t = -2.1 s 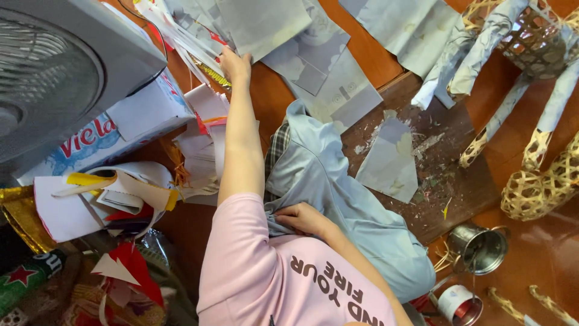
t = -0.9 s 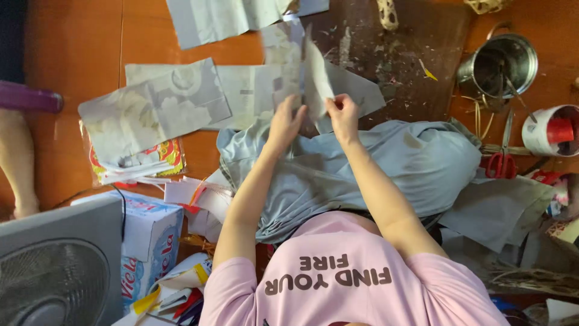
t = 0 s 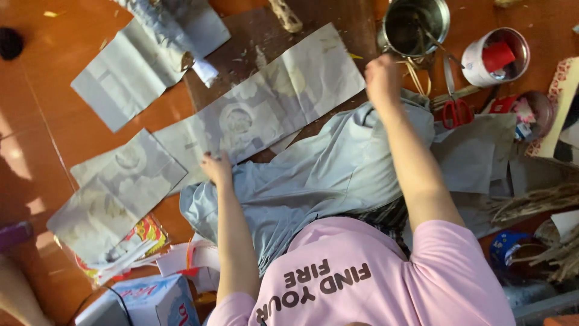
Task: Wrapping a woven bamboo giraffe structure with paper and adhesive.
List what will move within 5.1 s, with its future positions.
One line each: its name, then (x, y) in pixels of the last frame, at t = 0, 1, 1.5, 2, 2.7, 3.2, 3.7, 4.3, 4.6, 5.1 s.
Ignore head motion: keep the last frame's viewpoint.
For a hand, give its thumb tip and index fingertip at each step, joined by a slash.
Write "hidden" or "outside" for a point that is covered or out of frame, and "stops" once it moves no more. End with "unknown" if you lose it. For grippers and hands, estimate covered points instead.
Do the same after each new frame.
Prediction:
grey floral paper sheet: (280, 95) (271, 96) (255, 99) (258, 98) (262, 92) (252, 121) (248, 116) (244, 121) (240, 117) (252, 106)
wooden glue brush: hidden (362, 62) (330, 62) (303, 62) (286, 92) (418, 68) (398, 79) (313, 123) (254, 143) (203, 130)
left hand: (225, 151)/(207, 149) (224, 146)/(219, 145) (220, 149)/(217, 146) (221, 151)/(219, 149) (224, 147)/(222, 144) (220, 155)/(216, 153) (223, 152)/(219, 149) (228, 146)/(225, 144) (230, 143)/(226, 140) (238, 144)/(239, 139)
right hand: (370, 68)/(370, 68) (365, 89)/(359, 82) (340, 137)/(335, 130) (311, 74)/(315, 93) (298, 108)/(288, 102) (427, 74)/(431, 68) (413, 87)/(420, 82) (344, 128)/(334, 115) (295, 150)/(283, 135) (251, 138)/(233, 126)

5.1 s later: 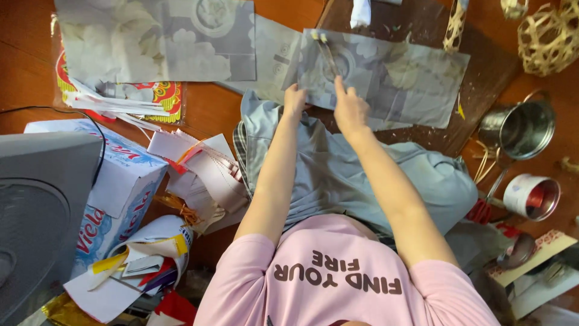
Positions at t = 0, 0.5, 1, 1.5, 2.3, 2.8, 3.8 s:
grey floral paper sheet: (385, 80) (380, 77) (375, 74) (376, 71) (378, 66) (364, 66) (326, 48)
wooden glue brush: (328, 59) (319, 115) (330, 68) (359, 114) (513, 140) (496, 135) (496, 135)
left hand: (306, 88)/(308, 85) (299, 78)/(304, 79) (291, 79)/(295, 78) (291, 73)/(297, 72) (289, 68)/(292, 68) (280, 57)/(274, 46) (367, 84)/(359, 72)
right hand: (343, 100)/(338, 77) (334, 151)/(329, 133) (336, 97)/(335, 95) (378, 140)/(376, 138) (493, 162)/(490, 160) (427, 35)/(428, 23) (377, 93)/(403, 51)

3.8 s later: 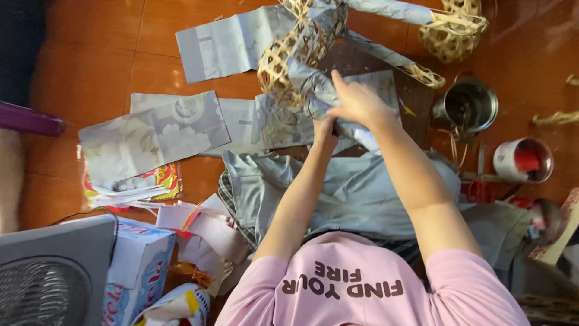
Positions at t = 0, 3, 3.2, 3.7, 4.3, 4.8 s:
grey floral paper sheet: (288, 122) (288, 122) (288, 122) (288, 122) (288, 122) (294, 111)
partly paper-wrapped bamboo giraffe: (308, 45) (367, 86) (364, 88) (365, 91) (370, 97) (357, 58)
left hand: (338, 111)/(329, 105) (320, 126)/(315, 111) (318, 131)/(315, 117) (318, 132)/(317, 123) (318, 139)/(315, 126) (277, 130)/(267, 121)
right hand: (331, 114)/(336, 76) (373, 125)/(371, 111) (361, 132)/(362, 120) (363, 131)/(359, 119) (367, 130)/(362, 122) (395, 117)/(401, 110)

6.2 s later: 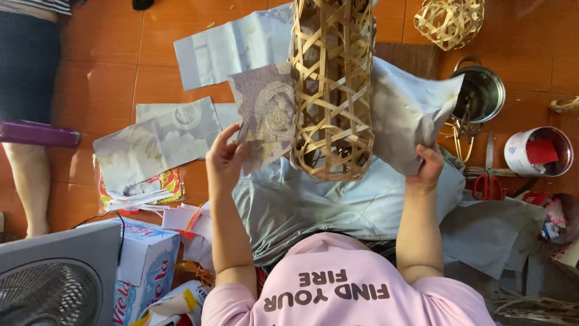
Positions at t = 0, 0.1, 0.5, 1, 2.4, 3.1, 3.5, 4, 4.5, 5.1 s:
grey floral paper sheet: (385, 113) (384, 114) (382, 125) (384, 151) (312, 102) (304, 124) (304, 114) (300, 105) (265, 56) (263, 61)
partly paper-wrapped bamboo giraffe: (333, 81) (333, 81) (333, 81) (316, 106) (312, 69) (314, 85) (296, 93) (279, 78) (196, 46) (192, 58)
left hand: (245, 145)/(237, 127) (240, 138)/(239, 117) (294, 131)/(290, 106) (294, 157)/(291, 127) (315, 137)/(308, 100) (304, 98)/(277, 70) (281, 86)/(263, 63) (273, 82)/(232, 62) (219, 79)/(207, 73) (214, 93)/(214, 78)
right hand: (420, 148)/(420, 121) (422, 152)/(423, 123) (425, 169)/(422, 156) (390, 95)/(367, 70) (328, 144)/(315, 109) (313, 151)/(304, 120) (340, 171)/(352, 152) (346, 126)/(348, 124) (286, 137)/(306, 128) (312, 116)/(321, 114)

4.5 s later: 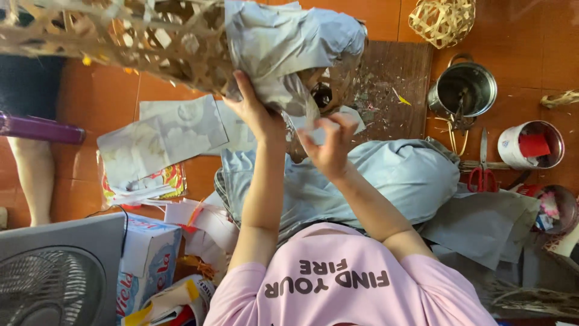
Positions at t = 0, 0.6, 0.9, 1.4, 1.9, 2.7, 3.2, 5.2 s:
grey floral paper sheet: (285, 50) (283, 54) (277, 43) (326, 58) (378, 60) (425, 59) (425, 59) hidden
partly paper-wrapped bamboo giraffe: (217, 45) (214, 56) (205, 38) (257, 37) (306, 43) (344, 66) (321, 53) outside
left hand: (238, 75)/(226, 71) (233, 88)/(233, 75) (221, 81)/(220, 71) (279, 91)/(278, 73) (308, 107)/(314, 89) (305, 129)/(292, 108) (303, 132)/(287, 110) (333, 156)/(319, 134)
right hand: (301, 132)/(321, 123) (328, 110)/(336, 107) (325, 113)/(331, 114) (287, 124)/(287, 105) (287, 107)/(285, 84) (323, 121)/(327, 100) (329, 126)/(330, 108) outside

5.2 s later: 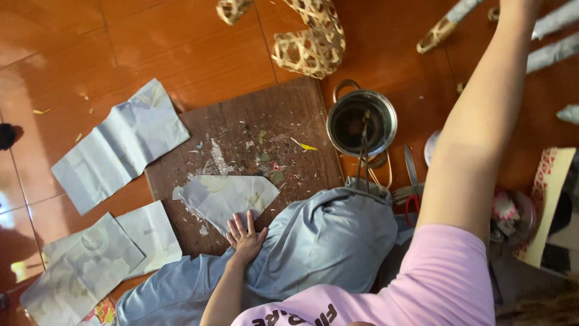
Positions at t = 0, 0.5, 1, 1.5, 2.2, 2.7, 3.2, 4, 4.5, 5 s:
partly paper-wrapped bamboo giraffe: (547, 36) (510, 46) (510, 46) hidden hidden hidden hidden hidden hidden hidden
bare woven bamboo giraffe: (237, 9) (208, 81) (187, 134) (171, 174) (296, 137) (278, 149) (267, 149) (276, 155) (252, 131) (113, 177)
left hand: (268, 230)/(249, 211) (275, 228)/(257, 206) (282, 222)/(264, 201) (180, 226)/(192, 202) (236, 215)/(220, 203) (187, 223)/(186, 202) (179, 222)/(180, 204) (188, 219)/(187, 198) (145, 221)/(141, 199) (98, 247)/(59, 247)

